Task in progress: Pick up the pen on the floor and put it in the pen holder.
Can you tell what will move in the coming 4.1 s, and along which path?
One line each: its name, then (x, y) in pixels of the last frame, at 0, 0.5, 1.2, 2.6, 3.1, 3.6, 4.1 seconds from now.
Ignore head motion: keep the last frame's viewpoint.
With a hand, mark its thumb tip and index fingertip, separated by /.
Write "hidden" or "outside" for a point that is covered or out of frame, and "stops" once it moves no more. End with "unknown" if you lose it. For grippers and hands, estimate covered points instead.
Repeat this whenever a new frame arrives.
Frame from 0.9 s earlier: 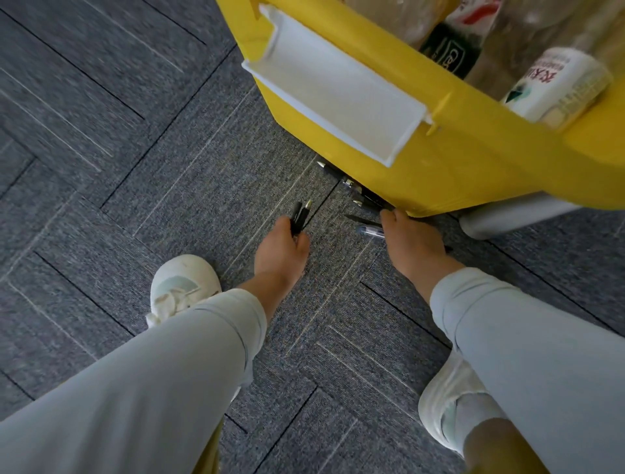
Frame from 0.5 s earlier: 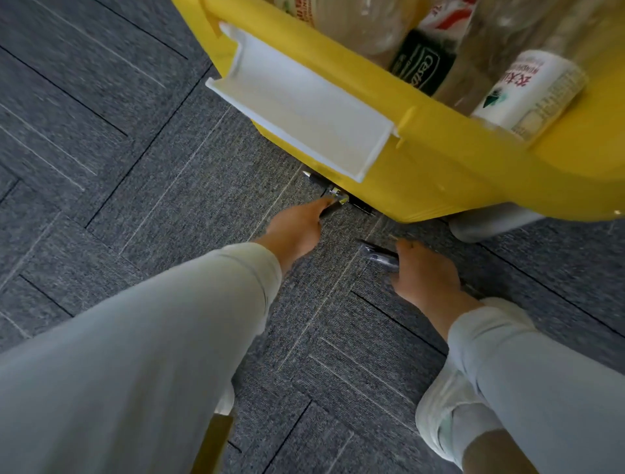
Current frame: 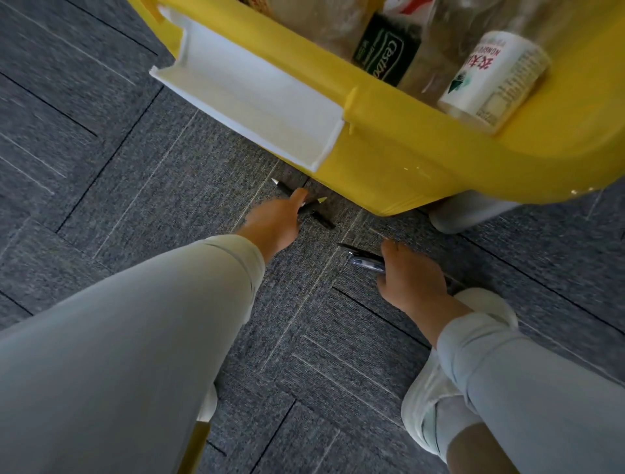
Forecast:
bunch of black pens: (303, 209) (289, 214) (276, 237) hidden hidden hidden hidden
black pen: (303, 203) (285, 208) hidden hidden hidden hidden hidden
left hand: (287, 219)/(306, 189) (297, 228)/(281, 217) (283, 244)/(275, 247) unknown
right hand: (375, 268)/(382, 239) (371, 273)/(379, 253) (372, 268)/(374, 249) unknown

